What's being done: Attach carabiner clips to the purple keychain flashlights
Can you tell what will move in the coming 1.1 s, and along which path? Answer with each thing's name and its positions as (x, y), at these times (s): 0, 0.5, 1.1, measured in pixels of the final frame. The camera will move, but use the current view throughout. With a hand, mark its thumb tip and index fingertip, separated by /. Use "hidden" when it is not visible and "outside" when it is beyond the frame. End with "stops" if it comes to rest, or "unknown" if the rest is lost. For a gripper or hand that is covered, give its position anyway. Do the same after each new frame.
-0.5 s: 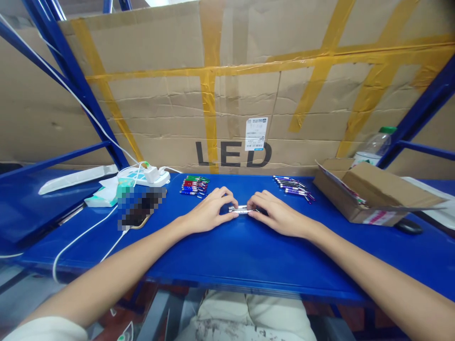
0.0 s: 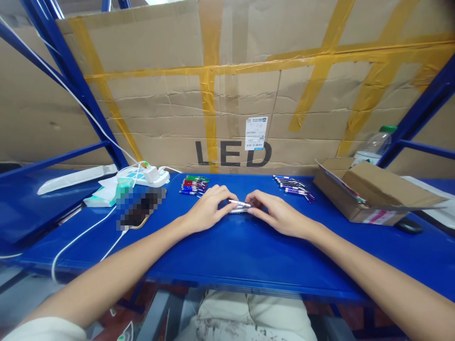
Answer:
right hand: (249, 210)/(247, 208) (254, 199)/(247, 199) (251, 203)/(244, 200)

